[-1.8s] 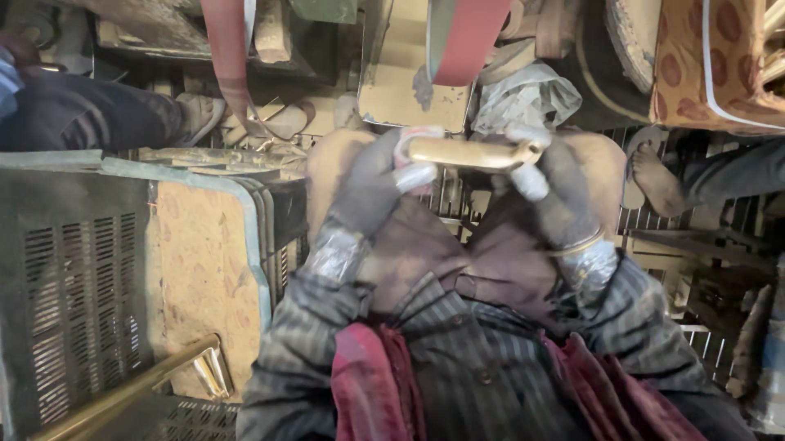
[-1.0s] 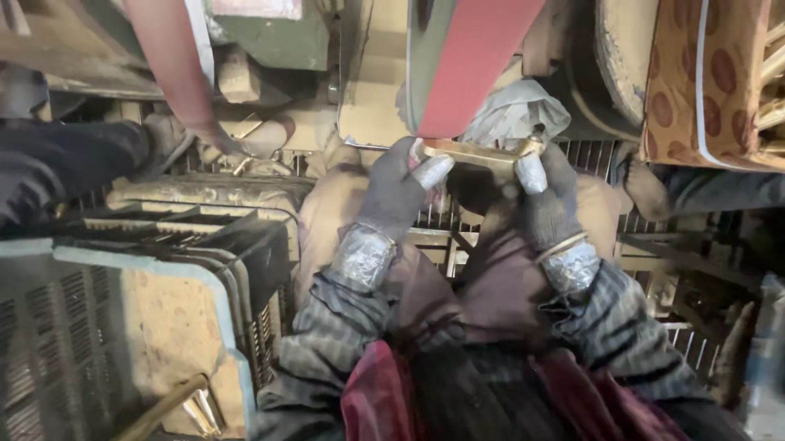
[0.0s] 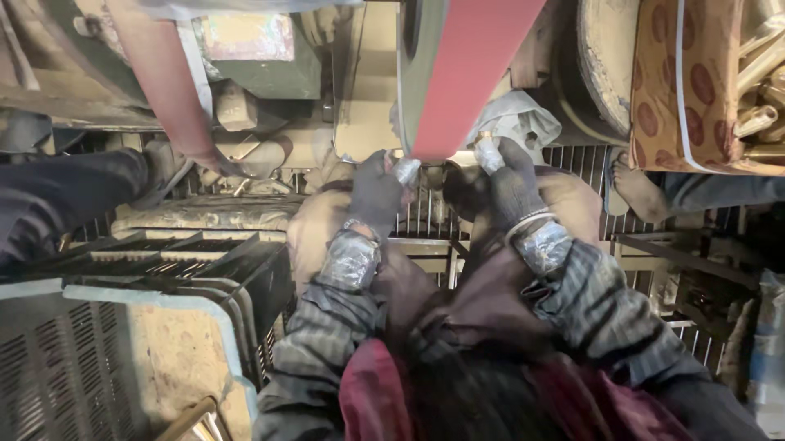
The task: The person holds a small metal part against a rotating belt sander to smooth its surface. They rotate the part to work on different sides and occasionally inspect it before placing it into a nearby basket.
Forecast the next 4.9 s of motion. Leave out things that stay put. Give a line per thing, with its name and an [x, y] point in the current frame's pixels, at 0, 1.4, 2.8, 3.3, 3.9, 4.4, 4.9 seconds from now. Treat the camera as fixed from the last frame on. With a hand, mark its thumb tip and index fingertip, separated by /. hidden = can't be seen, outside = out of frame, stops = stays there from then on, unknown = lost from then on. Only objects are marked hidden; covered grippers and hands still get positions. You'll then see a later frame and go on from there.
brass lever handle: [451, 158] [421, 147] [448, 227] [456, 171] [460, 171] [433, 155] [442, 158]
left hand: [405, 165]/[408, 163] [387, 157]/[384, 152] [408, 231]/[411, 185] [434, 163]/[428, 152] [426, 160]/[435, 146] [399, 152]/[399, 148] [410, 153]/[411, 152]
right hand: [483, 150]/[476, 145] [468, 142]/[460, 133] [468, 257]/[487, 217] [449, 187]/[464, 177] [457, 204]/[487, 182] [443, 183]/[458, 160] [445, 189]/[465, 157]

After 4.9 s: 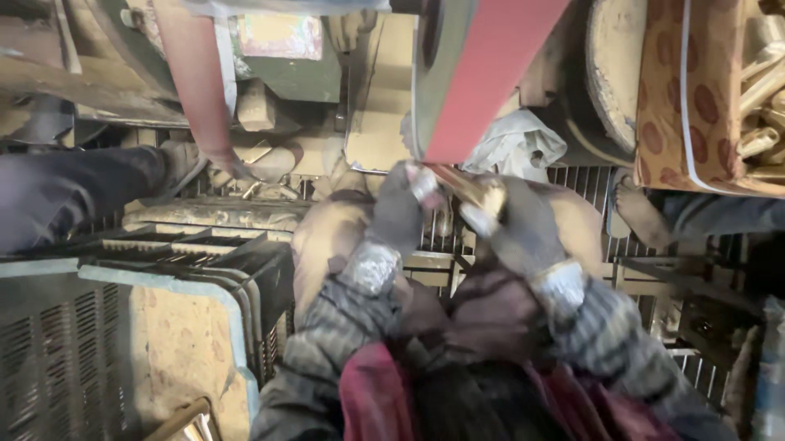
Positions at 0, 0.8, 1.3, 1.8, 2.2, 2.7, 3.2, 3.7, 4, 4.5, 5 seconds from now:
brass lever handle: [461, 184] [452, 184] [494, 298] [487, 260] [483, 203] [479, 253] [480, 285] [481, 290] [475, 282] [468, 280] [453, 279]
left hand: [429, 177]/[429, 176] [436, 180]/[423, 167] [456, 289]/[464, 240] [443, 259]/[456, 221] [453, 201]/[457, 192] [441, 237]/[458, 206] [461, 259]/[467, 234] [465, 289]/[476, 240] [478, 309]/[468, 224] [475, 277]/[463, 225] [407, 229]/[420, 209]
right hand: [464, 215]/[484, 185] [449, 193]/[466, 181] [502, 330]/[535, 298] [506, 290]/[523, 255] [524, 213]/[518, 209] [485, 303]/[502, 251] [478, 369]/[467, 280] [467, 362]/[464, 286] [461, 361]/[466, 283] [459, 353]/[461, 281] [466, 373]/[456, 297]

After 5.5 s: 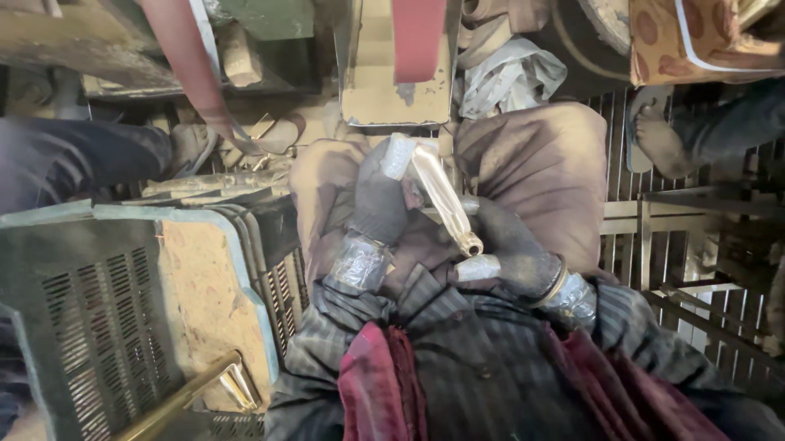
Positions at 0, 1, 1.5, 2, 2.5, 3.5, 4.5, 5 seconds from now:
brass lever handle: [443, 197] [457, 110] [482, 165] [474, 199] [474, 200] [436, 111] [472, 172] [467, 203]
left hand: [393, 164]/[408, 141] [425, 111]/[432, 91] [435, 148]/[446, 119] [434, 162]/[452, 139] [440, 177]/[452, 146] [405, 107]/[418, 99] [424, 148]/[433, 126] [430, 165]/[442, 141]
right hand: [460, 276]/[444, 211] [447, 118]/[440, 113] [474, 220]/[479, 185] [480, 244]/[474, 197] [460, 262]/[491, 196] [434, 132]/[461, 115] [470, 215]/[496, 168] [461, 258]/[479, 203]

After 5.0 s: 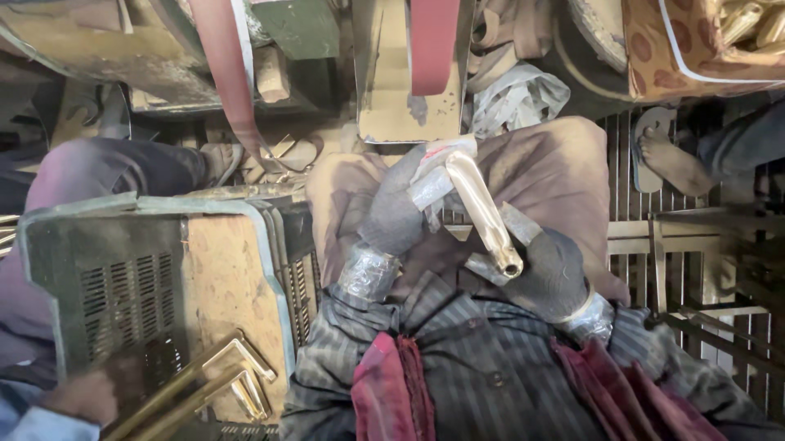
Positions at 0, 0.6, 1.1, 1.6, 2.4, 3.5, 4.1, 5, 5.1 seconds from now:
brass lever handle: [481, 211] [482, 188] [479, 136] [473, 189] [466, 181] [474, 182] [458, 202] [452, 145] [451, 149]
left hand: [447, 174]/[458, 153] [435, 170]/[449, 145] [442, 132]/[448, 133] [436, 175]/[443, 143] [427, 167]/[430, 145] [427, 169]/[436, 156] [417, 186]/[426, 160] [440, 130]/[449, 127] [434, 137]/[443, 137]
right hand: [475, 264]/[492, 211] [491, 224]/[501, 188] [512, 148]/[509, 149] [535, 185]/[490, 197] [496, 226]/[483, 173] [500, 222]/[508, 154] [476, 257]/[467, 215] [438, 183]/[436, 167] [440, 192]/[432, 175]

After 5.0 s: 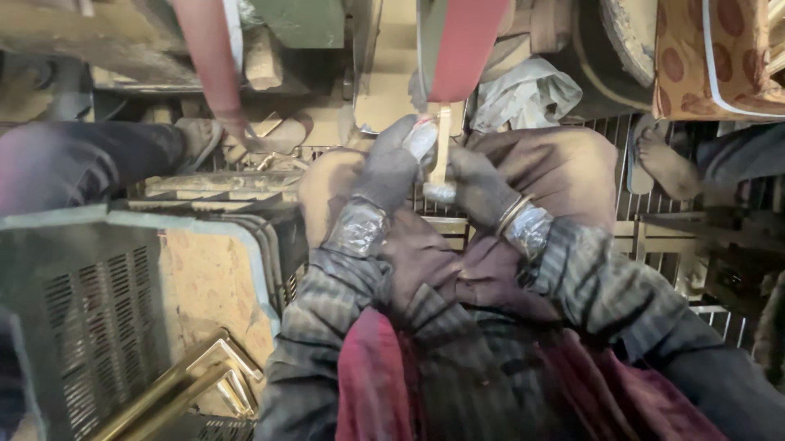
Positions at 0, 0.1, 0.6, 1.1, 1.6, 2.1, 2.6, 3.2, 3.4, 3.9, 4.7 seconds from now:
brass lever handle: [440, 149] [439, 153] [431, 129] [444, 197] [448, 208] [458, 188] [468, 106] [406, 110] [403, 104] [461, 101] [453, 166]
left hand: [428, 133]/[438, 130] [422, 139]/[431, 138] [430, 123]/[436, 124] [418, 161]/[437, 150] [408, 159]/[426, 150] [413, 154]/[429, 144] [424, 108]/[428, 109] [362, 111]/[362, 104] [361, 111]/[362, 108] [412, 100]/[418, 96] [424, 123]/[441, 113]
right hand: [425, 189]/[422, 171] [426, 198]/[418, 179] [433, 146]/[428, 146] [451, 255]/[432, 235] [462, 262]/[458, 221] [485, 221]/[478, 185] [530, 87]/[507, 100] [451, 126]/[440, 129] [454, 133]/[443, 141] [505, 99]/[487, 107] [473, 191]/[456, 184]

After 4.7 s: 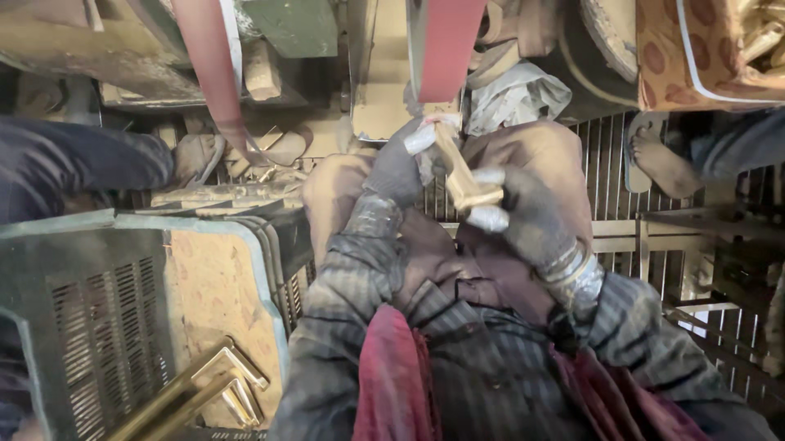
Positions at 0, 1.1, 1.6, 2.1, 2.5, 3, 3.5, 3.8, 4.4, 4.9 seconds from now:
brass lever handle: [459, 169] [440, 119] [447, 159] [456, 206] [454, 201] [473, 151] [434, 121] [403, 120] [476, 111] [455, 181]
left hand: [428, 128]/[445, 118] [444, 122]/[437, 98] [421, 113]/[440, 114] [422, 163]/[435, 142] [416, 166]/[432, 144] [423, 154]/[431, 136] [380, 136]/[381, 115] [367, 125]/[366, 114] [438, 110]/[441, 102] [431, 217]/[419, 184]
right hand: [480, 193]/[463, 187] [436, 105]/[436, 106] [480, 174]/[461, 172] [456, 257]/[474, 196] [468, 250]/[483, 192] [542, 127]/[499, 148] [465, 131]/[472, 134] [441, 118]/[436, 128] [537, 81]/[503, 114] [496, 178]/[482, 142]

